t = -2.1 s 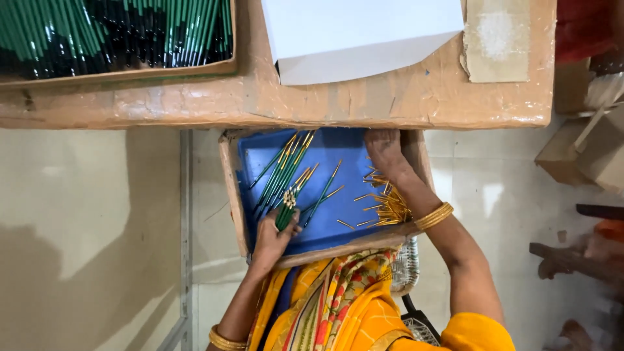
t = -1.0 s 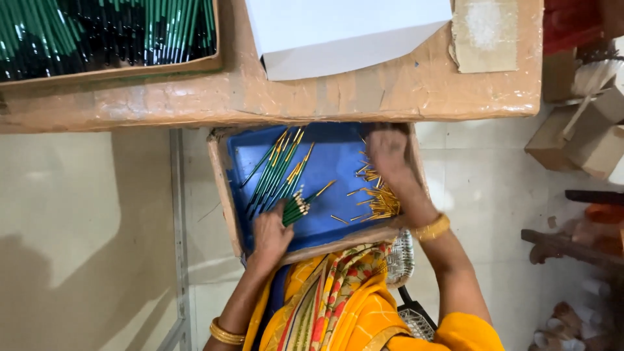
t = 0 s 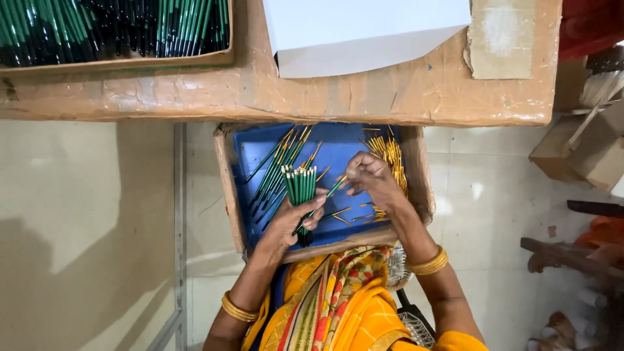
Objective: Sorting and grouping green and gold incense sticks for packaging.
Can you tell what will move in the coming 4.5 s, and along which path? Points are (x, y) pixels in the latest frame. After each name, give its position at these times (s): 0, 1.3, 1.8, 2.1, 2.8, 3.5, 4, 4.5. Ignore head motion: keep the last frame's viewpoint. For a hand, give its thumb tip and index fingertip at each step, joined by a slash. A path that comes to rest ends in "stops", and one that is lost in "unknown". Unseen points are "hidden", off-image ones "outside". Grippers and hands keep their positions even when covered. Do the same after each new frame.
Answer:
bundle of green sticks: (300, 190) (296, 195) (286, 194) (291, 190) (288, 208) (299, 191) (296, 205) (292, 195)
left hand: (321, 200)/(326, 194) (316, 207)/(316, 207) (294, 204)/(291, 185) (311, 198)/(315, 188) (297, 214)/(295, 203) (315, 201)/(321, 194) (298, 215)/(297, 199) (310, 205)/(314, 195)
right hand: (351, 167)/(351, 170) (338, 175)/(340, 178) (385, 131)/(384, 120) (356, 152)/(355, 151) (367, 157)/(367, 151) (351, 166)/(349, 167) (355, 163)/(357, 158) (351, 162)/(349, 163)

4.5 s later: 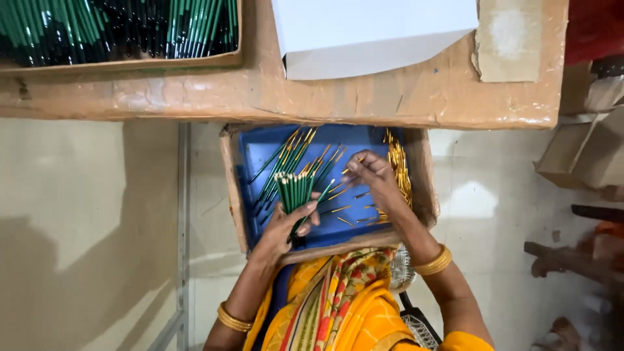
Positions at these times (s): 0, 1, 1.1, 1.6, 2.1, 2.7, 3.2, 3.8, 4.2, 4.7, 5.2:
bundle of green sticks: (295, 195) (289, 202) (292, 194) (297, 197) (289, 209) (299, 197) (302, 209) (298, 194) (306, 196) (312, 212) (301, 197)
left hand: (313, 205)/(317, 195) (304, 207)/(306, 198) (309, 207)/(312, 194) (314, 205)/(320, 196) (297, 213)/(295, 201) (315, 206)/(320, 197) (302, 217)/(301, 203) (316, 204)/(317, 196) (322, 207)/(327, 203) (310, 222)/(311, 206) (313, 209)/(315, 203)
right hand: (354, 163)/(352, 164) (379, 143)/(371, 125) (379, 144)/(375, 131) (352, 166)/(349, 168) (374, 162)/(371, 154) (349, 171)/(346, 171) (355, 180)/(354, 178) (375, 155)/(377, 150) (355, 174)/(354, 177) (356, 185)/(352, 184) (352, 170)/(350, 169)

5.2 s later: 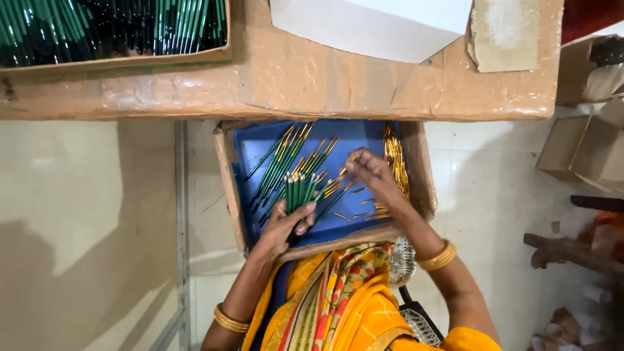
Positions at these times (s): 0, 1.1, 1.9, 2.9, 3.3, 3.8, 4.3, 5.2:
bundle of green sticks: (299, 194) (305, 202) (308, 196) (288, 196) (304, 193) (306, 206) (287, 199) (306, 200)
left hand: (311, 206)/(314, 200) (299, 218)/(301, 198) (328, 209)/(331, 203) (301, 205)/(302, 193) (319, 202)/(326, 197) (303, 216)/(300, 196) (299, 208)/(303, 198) (324, 211)/(326, 203)
right hand: (350, 166)/(348, 165) (381, 153)/(384, 150) (355, 177)/(356, 180) (375, 160)/(377, 153) (358, 167)/(355, 170) (350, 168)/(350, 169) (360, 141)/(360, 132) (348, 179)/(347, 183)

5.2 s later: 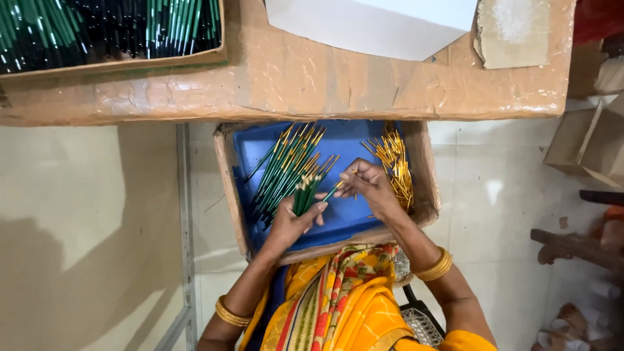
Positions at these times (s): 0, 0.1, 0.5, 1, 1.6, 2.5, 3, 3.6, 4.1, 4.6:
bundle of green sticks: (304, 196) (313, 206) (286, 203) (295, 189) (301, 194) (298, 200) (303, 200) (324, 208) (297, 202) (303, 198)
left hand: (322, 207)/(325, 199) (321, 210)/(323, 201) (294, 210)/(296, 202) (307, 204)/(314, 193) (314, 207)/(322, 203) (313, 209)/(320, 198) (320, 211)/(325, 205) (316, 223)/(321, 205) (303, 211)/(306, 203) (318, 209)/(326, 202)
right hand: (346, 175)/(346, 178) (344, 178)/(344, 182) (370, 155)/(366, 145) (348, 158)/(350, 157) (347, 175)/(347, 177) (351, 175)/(350, 175) (349, 179)/(350, 181) (370, 169)/(376, 168) (361, 176)/(359, 169) (350, 178)/(350, 180)

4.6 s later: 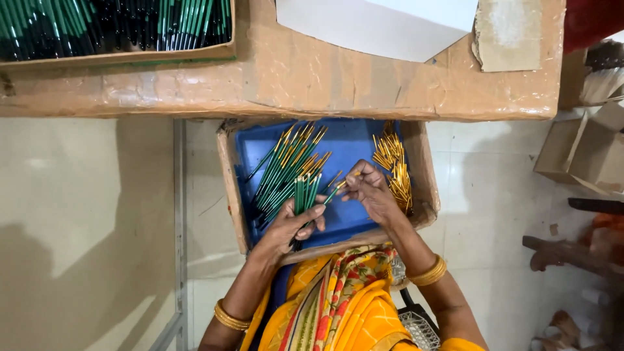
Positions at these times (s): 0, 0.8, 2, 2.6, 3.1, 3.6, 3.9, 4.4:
bundle of green sticks: (305, 195) (285, 203) (305, 193) (291, 197) (307, 185) (310, 188) (304, 193) (303, 193)
green stick with gold tip: (331, 194) (329, 214) (329, 214) (329, 214) hidden hidden hidden hidden
left hand: (320, 206)/(327, 199) (292, 211)/(295, 205) (320, 205)/(328, 200) (296, 210)/(300, 205) (320, 197)/(325, 186) (327, 200)/(332, 194) (304, 201)/(306, 189) (314, 202)/(319, 194)
right hand: (350, 176)/(351, 178) (374, 143)/(376, 135) (353, 171)/(353, 176) (389, 134)/(386, 118) (379, 138)/(376, 129) (352, 169)/(352, 172) (369, 140)/(369, 131) (348, 163)/(347, 163)

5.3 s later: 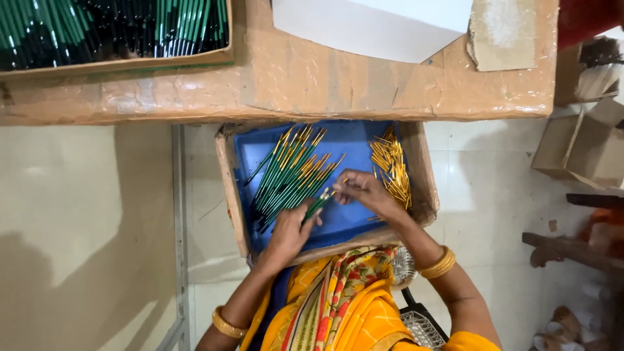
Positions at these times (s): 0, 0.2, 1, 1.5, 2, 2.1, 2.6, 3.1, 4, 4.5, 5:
bundle of green sticks: (314, 208) (291, 208) (299, 196) (286, 206) (295, 196) (295, 194) (299, 195) (305, 203) (312, 199) (286, 206) (308, 208)
left hand: (317, 213)/(320, 203) (296, 214)/(299, 200) (316, 205)/(321, 196) (292, 210)/(294, 205) (303, 206)/(303, 193) (307, 206)/(312, 192) (315, 206)/(321, 199) (319, 206)/(324, 197) (314, 208)/(323, 200) (293, 204)/(295, 191) (305, 210)/(316, 200)
right hand: (344, 179)/(344, 183) (375, 152)/(378, 148) (344, 169)/(346, 172) (382, 145)/(381, 134) (379, 137)/(376, 122) (366, 145)/(367, 140) (347, 172)/(345, 173) (338, 178)/(338, 181) (343, 175)/(342, 176) (356, 153)/(355, 143) (348, 169)/(348, 168)

